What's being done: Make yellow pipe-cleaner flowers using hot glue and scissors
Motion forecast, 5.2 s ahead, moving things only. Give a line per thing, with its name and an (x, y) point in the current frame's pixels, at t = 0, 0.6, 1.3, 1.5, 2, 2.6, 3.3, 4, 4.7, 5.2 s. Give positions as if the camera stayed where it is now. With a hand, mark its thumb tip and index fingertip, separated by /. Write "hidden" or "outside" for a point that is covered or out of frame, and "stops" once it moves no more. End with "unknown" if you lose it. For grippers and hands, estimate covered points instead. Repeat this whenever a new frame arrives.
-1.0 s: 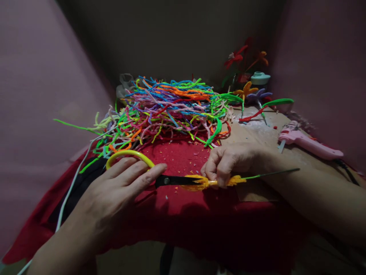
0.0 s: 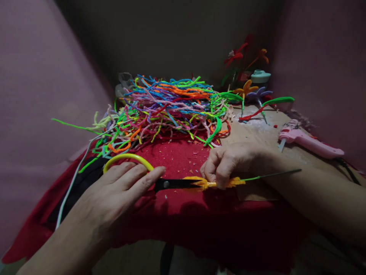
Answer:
yellow-handled scissors: (160, 184) (161, 184) (161, 183) (160, 182) (160, 181) (160, 178) (153, 165) (170, 146) (189, 133) (189, 133)
yellow pipe-cleaner flower with green stem: (216, 184) (216, 185) (216, 184) (215, 183) (213, 181) (211, 179) (210, 169) (203, 152) (202, 135) (202, 131)
left hand: (141, 191)/(164, 169) (139, 189)/(163, 170) (133, 192)/(160, 171) (132, 190)/(160, 171) (134, 189)/(160, 170) (133, 187)/(161, 168) (134, 177)/(152, 157) (173, 140)/(177, 140) (196, 115)/(193, 124) (198, 114)/(194, 124)
right hand: (225, 188)/(224, 186) (226, 189)/(224, 186) (225, 187)/(223, 186) (224, 185)/(222, 186) (220, 185)/(220, 184) (218, 183)/(219, 181) (217, 173)/(220, 173) (219, 162)/(218, 163) (209, 150)/(213, 150) (208, 145)/(214, 146)

